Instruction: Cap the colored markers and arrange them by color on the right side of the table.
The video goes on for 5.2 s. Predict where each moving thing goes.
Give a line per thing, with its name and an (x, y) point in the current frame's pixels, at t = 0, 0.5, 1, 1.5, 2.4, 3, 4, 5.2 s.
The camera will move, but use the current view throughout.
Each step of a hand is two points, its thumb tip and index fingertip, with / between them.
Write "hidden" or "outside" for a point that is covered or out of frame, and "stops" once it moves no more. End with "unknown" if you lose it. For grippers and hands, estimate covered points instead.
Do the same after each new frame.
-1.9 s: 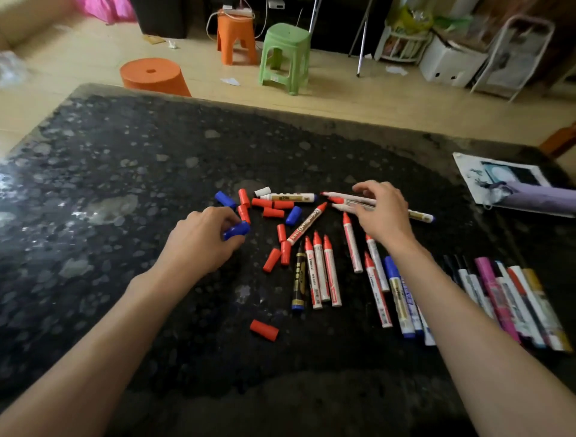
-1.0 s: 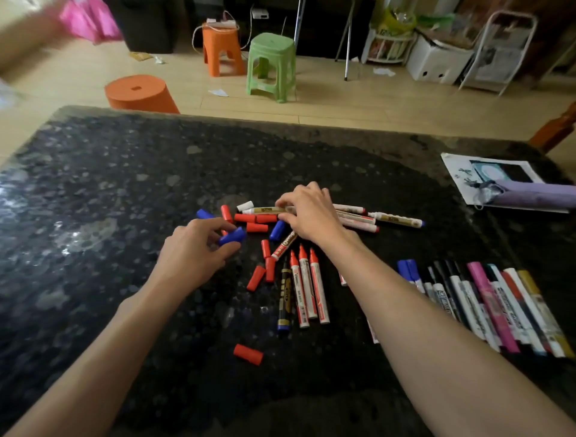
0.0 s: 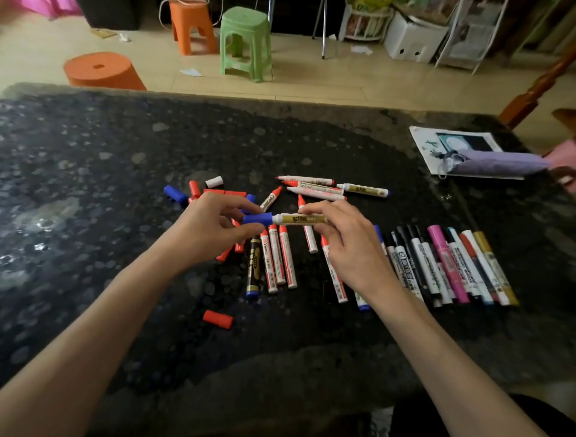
white marker with gold label: (300, 219) (306, 217) (310, 220) (324, 235) (403, 269) (401, 256) stops
blue marker cap: (257, 219) (269, 218) (276, 220) (287, 234) (385, 232) hidden hidden (388, 231)
white marker with gold label and blue end: (364, 190) (364, 190) (364, 190) (364, 190) (364, 190) (364, 190) (324, 195) (316, 216)
blue marker cap: (250, 198) (250, 198) (250, 198) (250, 198) (250, 198) (249, 205) (252, 203) (286, 215)
left hand: (261, 227)/(263, 213) (272, 223)/(278, 211) (278, 222)/(287, 213) (294, 240)/(302, 228) (256, 204)/(266, 190) (243, 206)/(255, 195) (253, 207)/(247, 200) (284, 214)/(297, 209)
right hand: (318, 224)/(301, 208) (322, 221)/(305, 206) (320, 222)/(309, 209) (320, 241)/(314, 231) (385, 251)/(401, 256) (358, 198)/(358, 172) (330, 200)/(322, 187) (318, 218)/(315, 208)

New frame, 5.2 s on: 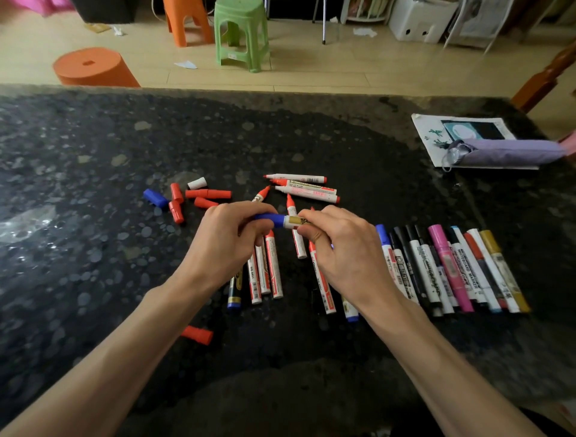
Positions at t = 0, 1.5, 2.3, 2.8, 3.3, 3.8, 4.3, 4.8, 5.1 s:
white marker with gold label and blue end: (299, 222) (268, 221) (285, 215) (298, 212) (295, 224) (292, 230) (371, 242) (378, 272) (364, 286)
blue marker cap: (268, 220) (174, 227) (174, 227) (174, 227) (174, 227) (174, 227) (174, 227) hidden hidden
blue marker cap: (156, 198) (162, 195) (159, 186) (248, 216) (255, 215) (264, 225) (354, 214) (368, 234) (352, 242)
left hand: (265, 219)/(279, 214) (161, 190)/(153, 195) (166, 195)/(156, 179) (251, 227)/(259, 204) (260, 221)/(269, 208) (272, 228)/(278, 225) (272, 230)/(276, 204) (211, 199)/(227, 186) (203, 201)/(220, 189)
right hand: (302, 223)/(300, 212) (274, 228)/(273, 216) (288, 222)/(286, 208) (299, 220)/(296, 201) (290, 229)/(287, 206) (296, 236)/(291, 212) (361, 235)/(368, 228) (361, 251)/(380, 247) (350, 259)/(361, 254)

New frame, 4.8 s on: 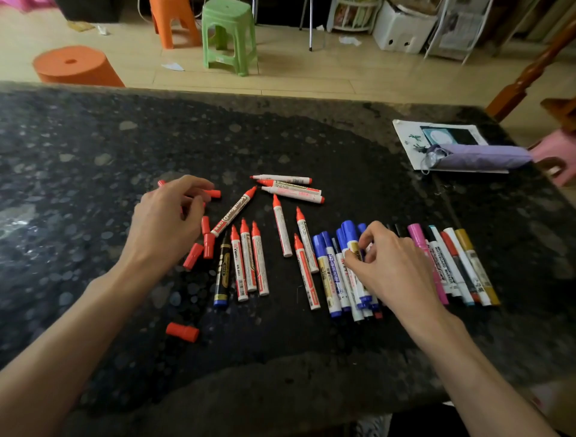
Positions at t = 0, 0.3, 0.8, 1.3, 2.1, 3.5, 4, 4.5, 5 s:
white marker with gold label and blue end: (358, 266) (344, 284) stops
blue marker cap: hidden hidden hidden (160, 227) (215, 213) (273, 229) (353, 231) stops
blue marker cap: (349, 231) (335, 238) (335, 238) (335, 238) (335, 238) (335, 238) (335, 238) hidden hidden
black marker with gold lettering: (222, 272) (222, 272) (222, 272) (199, 268) (261, 211) (304, 244) (368, 273) hidden hidden
red and white marker: (307, 274) (307, 274) (307, 274) (307, 274) (307, 274) (307, 274) (307, 274) (307, 274) (287, 275)
left hand: (197, 197)/(213, 185) (189, 199)/(207, 188) (215, 247)/(196, 254) (169, 239)/(160, 217) (216, 221)/(224, 210) (274, 236)/(282, 200) (260, 220)/(273, 204) (219, 205)/(234, 193) (185, 231)/(182, 229)
right hand: (343, 248)/(361, 244) (333, 256)/(344, 252) (285, 248)/(292, 244) (196, 269)/(226, 275) (287, 216)/(275, 203) (291, 244)/(301, 241) (352, 249)/(368, 249) (315, 240)/(319, 234) (288, 266)/(306, 260)

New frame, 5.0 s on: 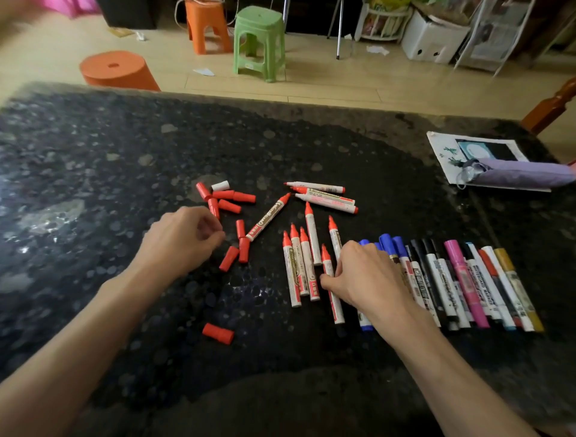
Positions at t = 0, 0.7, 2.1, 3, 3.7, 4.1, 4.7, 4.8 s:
red and white marker: (332, 287) (311, 232) (364, 259) (321, 244) (330, 249) (397, 284) (371, 296) (371, 296)
red marker cap: (229, 259) (260, 227) (338, 239) (273, 239) (296, 238) (383, 237) (364, 254) (364, 254)
left hand: (223, 235)/(221, 232) (257, 231)/(260, 223) (316, 244)/(327, 214) (271, 244)/(282, 236) (297, 239)/(309, 228) (281, 214)/(287, 187) (231, 198)/(246, 186) (220, 201)/(236, 186)
right hand: (321, 275)/(340, 270) (310, 236)/(303, 224) (351, 257)/(349, 249) (315, 247)/(310, 236) (316, 247)/(314, 240) (380, 253)/(389, 251) (357, 233)/(364, 226) (344, 224)/(348, 214)

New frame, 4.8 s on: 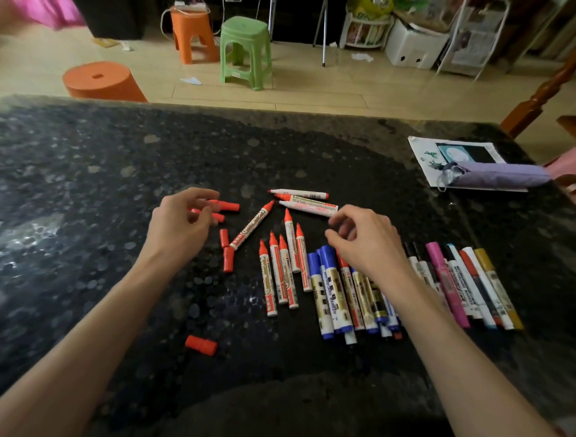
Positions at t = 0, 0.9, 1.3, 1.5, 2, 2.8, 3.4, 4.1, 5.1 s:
white marker with pink label: (310, 208) (301, 212) (306, 205) (304, 218) (301, 228) (301, 255) (371, 294) (342, 298) (342, 298)
white marker cap: hidden hidden (229, 186) (233, 213) (255, 227) (271, 247) (361, 245) (335, 249) hidden
red and white marker: (267, 279) (267, 279) (267, 279) (267, 279) (267, 279) (267, 279) (267, 279) (266, 280) (295, 240)
red marker cap: (201, 345) (201, 345) (201, 345) (201, 345) (201, 345) (201, 345) (201, 345) (206, 347) (242, 243)
left hand: (201, 210)/(218, 196) (211, 191)/(205, 189) (231, 189)/(229, 186) (239, 222)/(241, 207) (261, 240)/(260, 221) (281, 250)/(285, 240) (264, 217)/(274, 200) (202, 370)/(215, 325) (248, 253)/(246, 240)
right hand: (326, 230)/(330, 220) (315, 213)/(314, 203) (322, 211)/(319, 202) (325, 219)/(317, 212) (325, 228)/(315, 217) (316, 254)/(307, 238) (356, 278)/(369, 276) (253, 277)/(267, 273) (308, 242)/(301, 231)

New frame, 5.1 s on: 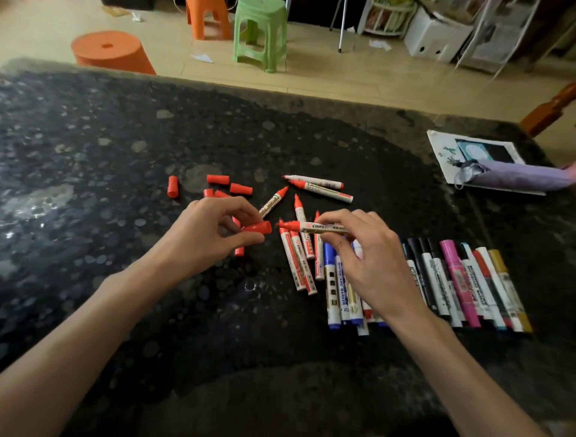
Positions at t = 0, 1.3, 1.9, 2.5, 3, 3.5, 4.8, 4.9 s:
red and white marker: (313, 228) (368, 255) hidden hidden hidden hidden hidden hidden
red marker cap: (257, 228) (349, 213) hidden hidden hidden hidden hidden hidden
red and white marker: (319, 251) (319, 251) (319, 251) (311, 236) (300, 218) (327, 242) (341, 234) (344, 236)
red marker cap: (173, 187) (173, 187) (173, 187) (168, 178) (175, 180) (258, 219) (255, 223) (247, 234)
left hand: (263, 239)/(262, 225) (287, 216)/(294, 183) (224, 192)/(233, 183) (181, 198)/(183, 194) (183, 181)/(172, 183) (269, 222)/(269, 224) (265, 229)/(266, 222) (255, 240)/(260, 230)
right hand: (326, 231)/(319, 220) (353, 234)/(357, 236) (343, 239)/(347, 232) (311, 222)/(325, 229) (297, 220)/(308, 220) (306, 235)/(310, 229) (328, 232)/(327, 225) (330, 232)/(333, 225)

